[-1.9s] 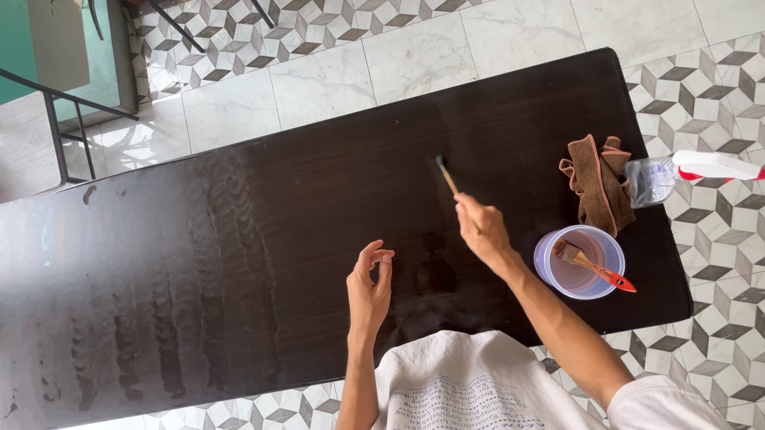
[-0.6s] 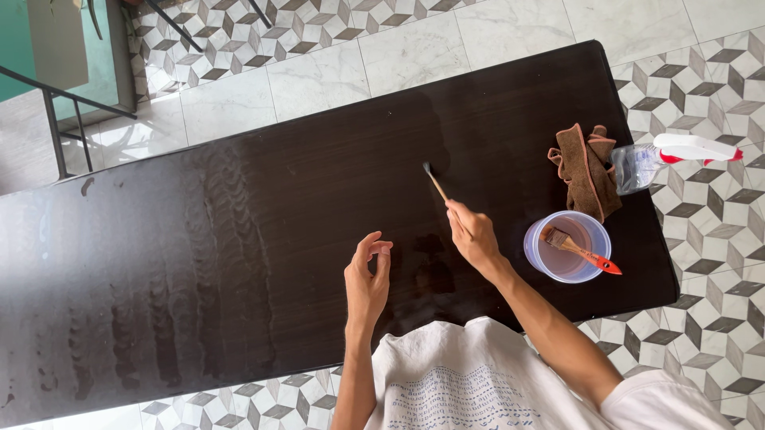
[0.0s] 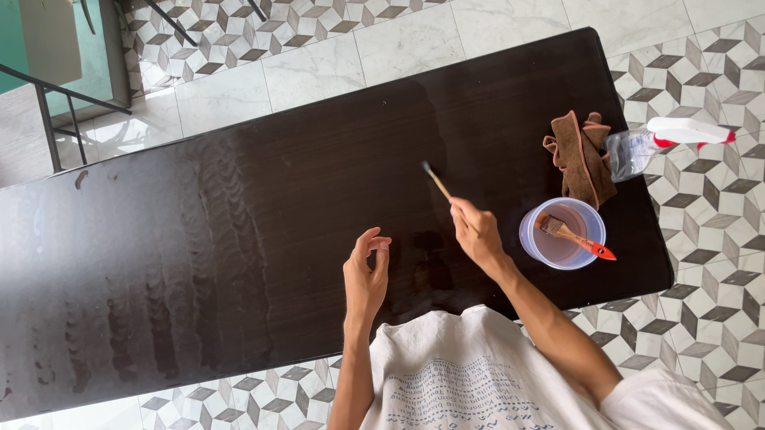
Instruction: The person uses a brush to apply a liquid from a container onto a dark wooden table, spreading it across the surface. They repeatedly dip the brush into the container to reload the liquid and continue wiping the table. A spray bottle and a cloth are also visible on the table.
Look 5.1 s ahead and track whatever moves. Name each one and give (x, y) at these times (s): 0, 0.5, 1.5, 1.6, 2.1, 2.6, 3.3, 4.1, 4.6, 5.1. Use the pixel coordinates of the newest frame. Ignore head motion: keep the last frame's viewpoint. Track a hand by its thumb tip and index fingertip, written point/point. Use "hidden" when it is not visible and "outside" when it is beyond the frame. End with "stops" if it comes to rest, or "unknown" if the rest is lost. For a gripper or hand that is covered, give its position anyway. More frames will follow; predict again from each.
wooden-handled brush with dark bristles: (445, 192) (443, 204) (454, 230) (450, 226) (454, 224) (456, 225) (467, 203) (484, 213) (479, 217) (464, 226)
left hand: (383, 243)/(378, 229) (385, 245)/(381, 229) (389, 249)/(387, 235) (390, 250)/(388, 233) (391, 252)/(388, 236) (396, 256)/(392, 240) (397, 260)/(395, 243) (400, 264)/(397, 246) (404, 264)/(400, 247) (407, 264)/(403, 247)
right hand: (452, 208)/(451, 200) (452, 222)/(450, 214) (462, 250)/(460, 241) (457, 244)/(456, 235) (463, 240)/(462, 232) (465, 241)/(464, 232) (473, 215)/(473, 208) (489, 229)/(488, 221) (483, 234)/(484, 225) (471, 242)/(470, 233)

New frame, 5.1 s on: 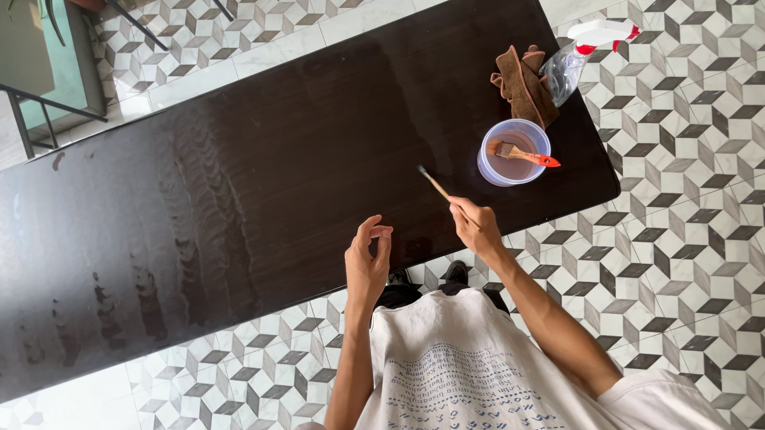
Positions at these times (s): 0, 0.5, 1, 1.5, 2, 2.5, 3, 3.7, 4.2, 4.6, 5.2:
wooden-handled brush with dark bristles: (442, 192) (436, 204) (430, 203) (444, 208) (447, 214) (446, 227) (449, 228) (417, 239) (447, 234) stops
left hand: (385, 229)/(380, 213) (381, 238)/(374, 223) (379, 236)/(372, 221) (379, 237)/(372, 222) (376, 238)/(370, 225) (375, 237)/(368, 223) (369, 242)/(356, 225) (367, 245)/(355, 232) (371, 243)/(358, 228) (372, 240)/(360, 224) (374, 240)/(363, 224)
right hand: (451, 207)/(449, 199) (445, 217)/(442, 210) (440, 215)/(436, 207) (454, 223)/(450, 215) (458, 229)/(454, 222) (460, 239)/(456, 231) (466, 242)/(460, 234) (438, 254)/(430, 247) (463, 246)/(459, 240) (475, 249)/(469, 242) (469, 255)/(461, 249)

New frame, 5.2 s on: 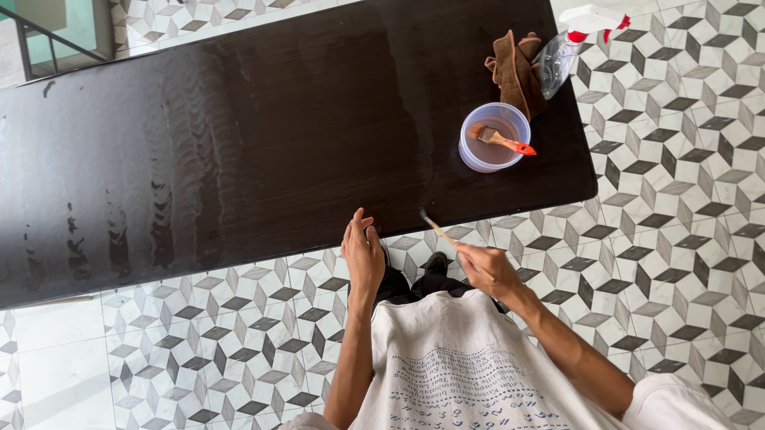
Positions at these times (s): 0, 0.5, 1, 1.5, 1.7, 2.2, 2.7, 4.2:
wooden-handled brush with dark bristles: (445, 235) (433, 235) (477, 219) (502, 193) (500, 196) (492, 202) (484, 201) (503, 215)
round translucent plastic container: (495, 137) (495, 137) (495, 137) (495, 137) (495, 137) (516, 166) (507, 170) (539, 188)
left hand: (370, 227)/(361, 209) (372, 227)/(363, 208) (383, 224)/(372, 205) (438, 203)/(433, 180) (457, 199)/(449, 176) (471, 204)/(452, 177) (466, 195)/(456, 182) (475, 202)/(471, 188)
right hand: (461, 254)/(455, 247) (450, 256)/(445, 246) (500, 226)/(490, 219) (513, 207)/(514, 202) (509, 209)/(507, 205) (495, 214)/(499, 205) (491, 216)/(493, 204) (507, 229)/(509, 216)

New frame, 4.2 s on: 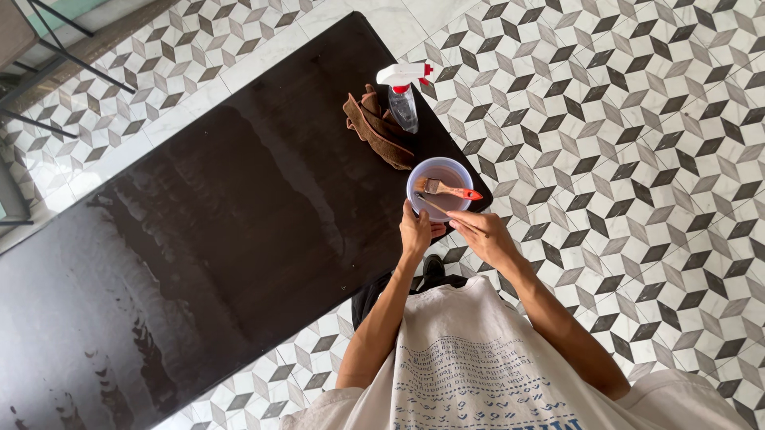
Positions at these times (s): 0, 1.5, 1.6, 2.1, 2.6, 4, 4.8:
wooden-handled brush with dark bristles: (445, 213) (474, 234) (475, 235) (470, 235) (477, 241) (458, 239) (418, 271)
left hand: (424, 208)/(416, 196) (425, 236)/(436, 197) (426, 237)/(435, 198) (424, 237)/(433, 199) (425, 237)/(433, 199) (333, 253)/(320, 237) (321, 265)/(314, 248)
right hand: (453, 224)/(450, 212) (483, 247)/(485, 240) (484, 249)/(484, 241) (476, 259)/(473, 246) (482, 261)/(478, 249) (482, 243)/(472, 236) (432, 288)/(427, 277)

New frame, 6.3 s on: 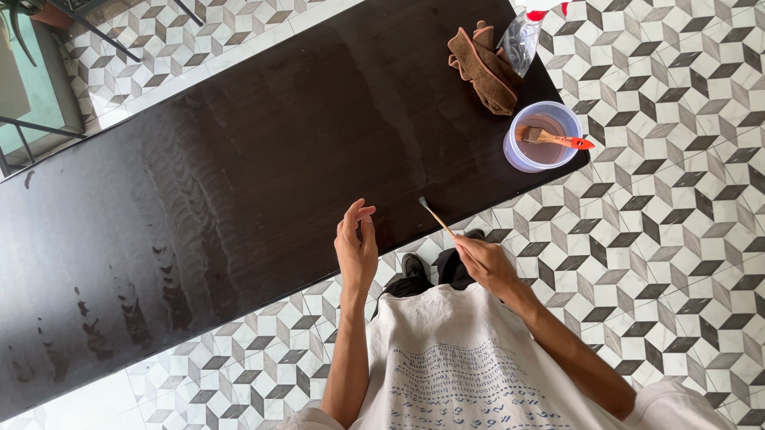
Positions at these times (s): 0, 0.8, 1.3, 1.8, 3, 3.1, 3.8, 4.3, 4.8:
wooden-handled brush with dark bristles: (445, 227) (455, 217) (454, 211) (453, 209) (437, 196) (426, 197) (422, 201) (422, 197) (417, 189)
right hand: (459, 249)/(455, 239) (464, 234)/(461, 225) (465, 230)/(462, 221) (463, 227)/(460, 218) (446, 213)/(443, 204) (437, 215)/(433, 207) (437, 217)/(433, 209) (437, 213)/(431, 205) (432, 203)/(426, 196)

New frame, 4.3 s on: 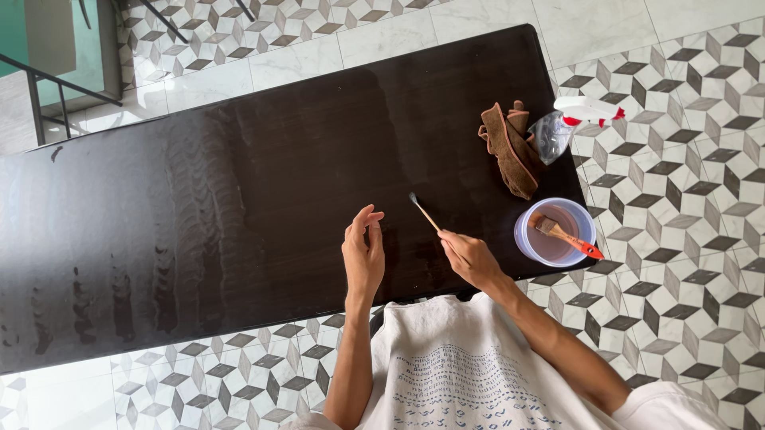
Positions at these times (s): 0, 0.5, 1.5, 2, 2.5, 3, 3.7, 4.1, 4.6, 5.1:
wooden-handled brush with dark bristles: (433, 223) (429, 214) (437, 193) (446, 187) (450, 181) (451, 176) (448, 163) (447, 165) (443, 159) (438, 150)
left hand: (375, 222)/(373, 207) (376, 220)/(373, 205) (378, 216)/(376, 202) (377, 216)/(375, 201) (376, 214)/(374, 198) (376, 213)/(374, 198) (377, 209)/(375, 193) stops
right hand: (443, 242)/(440, 233) (440, 232)/(437, 223) (443, 209)/(440, 202) (453, 204)/(450, 196) (455, 198)/(454, 190) (459, 194)/(457, 186) (453, 179)/(451, 171) (455, 181)/(452, 174) (451, 173)/(447, 167) (446, 165)/(443, 158)

